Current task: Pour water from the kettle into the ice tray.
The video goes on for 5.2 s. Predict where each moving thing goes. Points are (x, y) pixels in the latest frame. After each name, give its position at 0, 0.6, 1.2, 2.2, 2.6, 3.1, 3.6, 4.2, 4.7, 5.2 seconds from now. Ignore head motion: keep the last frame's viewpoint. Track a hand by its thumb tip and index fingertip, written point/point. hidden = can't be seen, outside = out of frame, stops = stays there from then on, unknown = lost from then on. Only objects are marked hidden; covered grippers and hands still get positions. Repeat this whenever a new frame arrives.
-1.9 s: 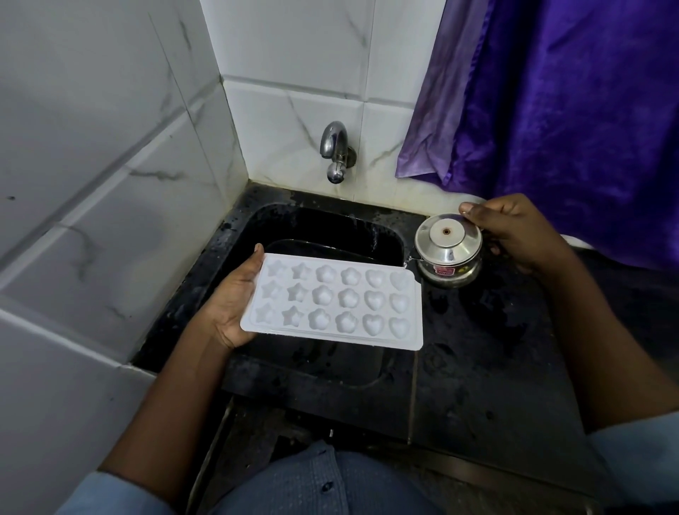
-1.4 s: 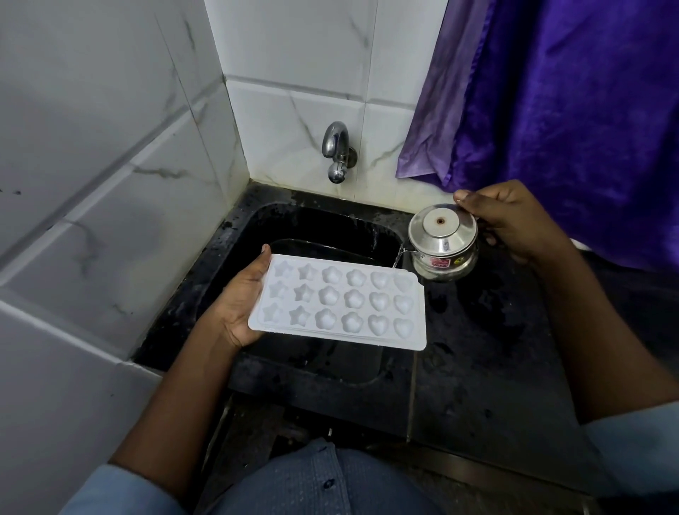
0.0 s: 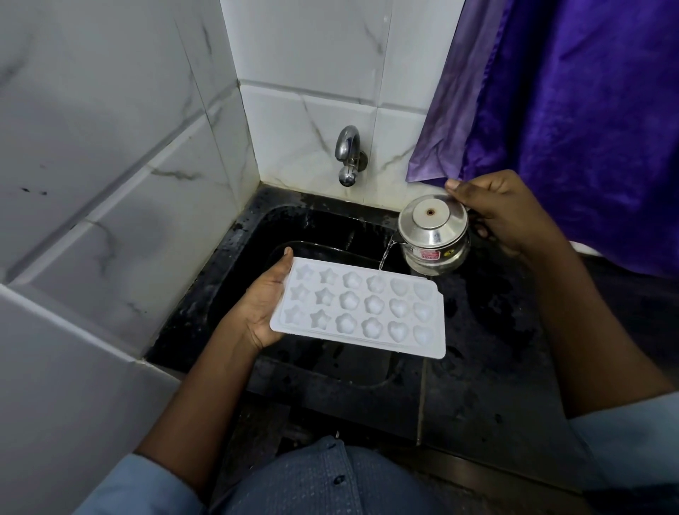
white plastic ice tray: (361, 306) (363, 305) (370, 307) (372, 307) (374, 310) (373, 310) (379, 312) (381, 310) (379, 305) (379, 302)
small steel kettle: (434, 235) (437, 233) (416, 230) (414, 228) (396, 226) (392, 225) (380, 224) (374, 222) (369, 226) (365, 229)
left hand: (294, 249)/(329, 270) (297, 250)/(332, 271) (303, 250)/(338, 274) (306, 249)/(342, 272) (308, 251)/(342, 276) (307, 254)/(342, 278) (311, 253)/(347, 280) (312, 252)/(346, 277) (309, 250)/(346, 275) (308, 248)/(347, 271)
right hand: (449, 180)/(454, 214) (451, 179)/(460, 215) (428, 177)/(444, 215) (424, 173)/(433, 209) (403, 173)/(423, 209) (398, 169)/(426, 208) (386, 169)/(403, 207) (380, 166)/(400, 203) (377, 172)/(400, 209) (368, 175)/(404, 206)

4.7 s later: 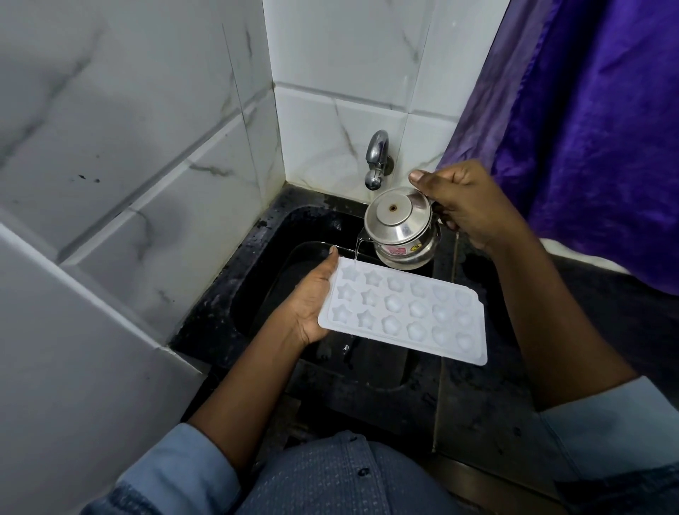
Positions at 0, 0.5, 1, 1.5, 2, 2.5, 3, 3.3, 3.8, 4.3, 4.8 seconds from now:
white plastic ice tray: (404, 308) (404, 304) (404, 301) (393, 292) (391, 290) (383, 287) (379, 287) (377, 287) (367, 285) (363, 284) (358, 285)
small steel kettle: (402, 228) (399, 231) (402, 230) (415, 230) (415, 227) (431, 226) (433, 227) (432, 229) (441, 228) stops
left hand: (338, 249)/(372, 276) (337, 247)/(374, 272) (337, 245)/(372, 270) (327, 242)/(362, 265) (325, 239)/(361, 262) (316, 237)/(349, 259) (313, 238)/(346, 259) (311, 238)/(345, 258) (302, 238)/(335, 256) (298, 238)/(335, 256) (295, 238)/(331, 255)
right hand: (414, 176)/(434, 213) (406, 178)/(439, 211) (411, 176)/(446, 212) (419, 178)/(459, 208) (423, 176)/(458, 207) (440, 174)/(472, 210) (442, 175)/(481, 208) (441, 176)/(481, 208) (451, 175)/(489, 207) stops

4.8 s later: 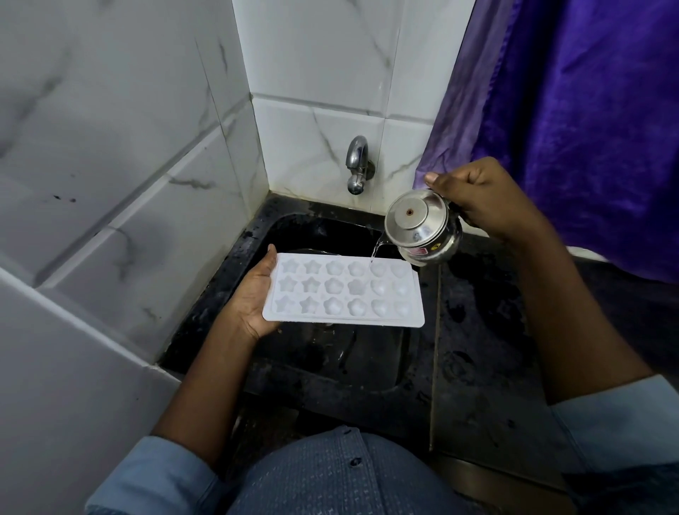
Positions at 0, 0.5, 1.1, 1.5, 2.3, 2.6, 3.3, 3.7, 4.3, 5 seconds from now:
white plastic ice tray: (345, 289) (327, 289) (321, 290) (310, 289) (301, 288) (300, 285) (301, 283) (303, 282) (307, 281) (315, 283)
small steel kettle: (422, 227) (421, 229) (416, 229) (416, 230) (411, 230) (412, 236) (414, 237) (410, 235) (401, 234) (396, 233)
left hand: (279, 246)/(317, 260) (261, 250)/(301, 265) (256, 252)/(294, 266) (244, 253)/(282, 267) (233, 252)/(274, 267) (232, 252)/(272, 265) (233, 249)/(273, 263) (235, 249)/(275, 262) (240, 246)/(279, 259) (248, 248)/(289, 258)
right hand: (430, 174)/(468, 206) (426, 178)/(465, 209) (422, 177)/(456, 208) (419, 180)/(454, 210) (414, 182)/(452, 207) (416, 186)/(453, 215) (415, 189)/(456, 213) (413, 185)/(451, 213) (401, 183)/(444, 211) (399, 179)/(442, 207)

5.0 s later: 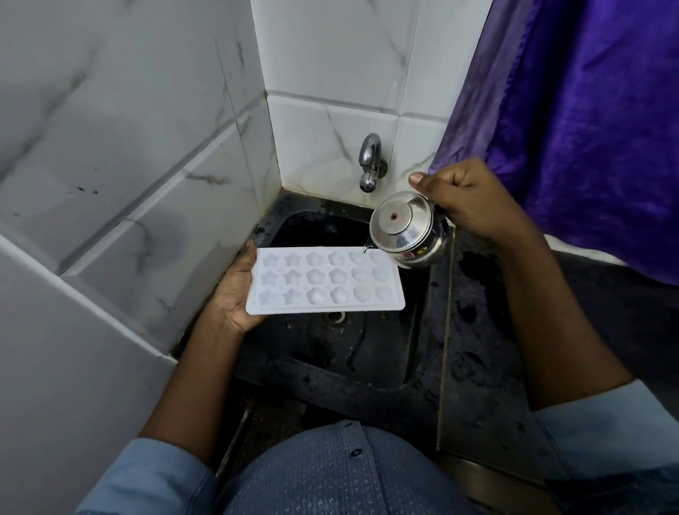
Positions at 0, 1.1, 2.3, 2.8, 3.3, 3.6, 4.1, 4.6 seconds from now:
white plastic ice tray: (326, 278) (332, 280) (350, 282) (361, 285) (366, 287) (367, 286) (375, 288) (374, 289)
small steel kettle: (408, 229) (397, 232) (396, 235) (382, 236) (387, 236) (386, 238) (370, 240) (369, 239)
left hand: (261, 242)/(300, 253) (264, 246)/(302, 258) (283, 244)/(321, 260) (291, 245)/(333, 261) (293, 250)/(334, 266) (294, 249)/(334, 264) (301, 247)/(342, 261) (302, 248)/(343, 261)
right hand: (412, 175)/(456, 205) (399, 177)/(444, 210) (395, 181)/(438, 212) (377, 183)/(424, 211) (383, 182)/(429, 210) (382, 184)/(426, 214) (364, 186)/(414, 210) (362, 183)/(411, 211)

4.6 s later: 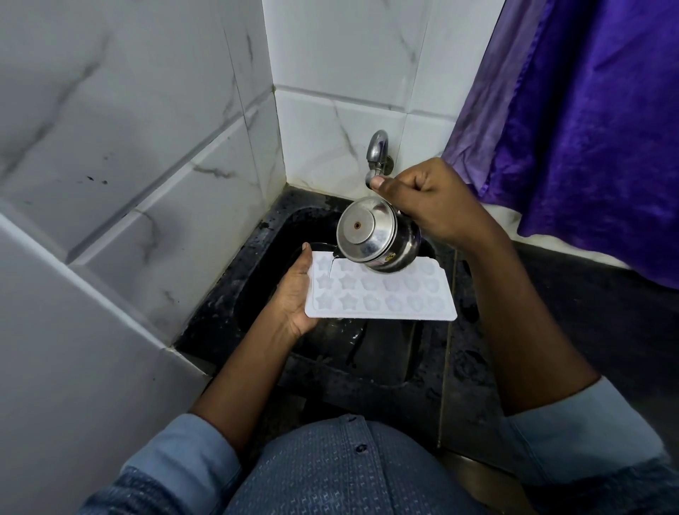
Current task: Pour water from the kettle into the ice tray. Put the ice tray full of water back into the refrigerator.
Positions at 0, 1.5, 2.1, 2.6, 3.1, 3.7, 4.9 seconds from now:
white plastic ice tray: (380, 286) (375, 287) (405, 285) (409, 286) (420, 294) (408, 318) (183, 454)
small steel kettle: (378, 235) (492, 249) (505, 259) (486, 267) (493, 264) (493, 264) hidden
left hand: (308, 243)/(349, 257) (317, 242)/(353, 259) (352, 236)/(386, 254) (358, 240)/(389, 258) (363, 247)/(400, 265) (336, 277)/(377, 292) outside/(101, 476)
right hand: (373, 178)/(421, 208) (529, 223)/(529, 251) (534, 244)/(528, 264) (510, 250)/(503, 267) (536, 257)/(534, 263) (478, 297)/(458, 297) (241, 356)/(228, 368)

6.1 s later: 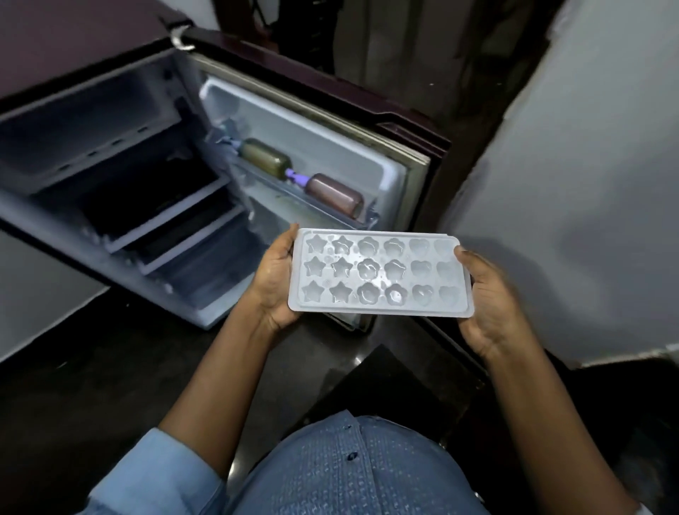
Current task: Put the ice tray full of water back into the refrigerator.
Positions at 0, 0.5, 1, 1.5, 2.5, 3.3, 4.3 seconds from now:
white plastic ice tray: (381, 271) (228, 278) (148, 273) (151, 224) (135, 188) (88, 136) (92, 133)
left hand: (296, 228)/(340, 243) (125, 274)/(173, 269) (32, 293)/(86, 275) (56, 253)/(89, 235) (74, 206)/(85, 200) (50, 149)/(43, 141) (125, 180)/(86, 149)
right hand: (454, 247)/(437, 250) (283, 236)/(291, 239) (206, 222)/(199, 222) (205, 187)/(196, 181) (183, 174)/(175, 162) (127, 118)/(134, 118) (132, 157)/(129, 126)

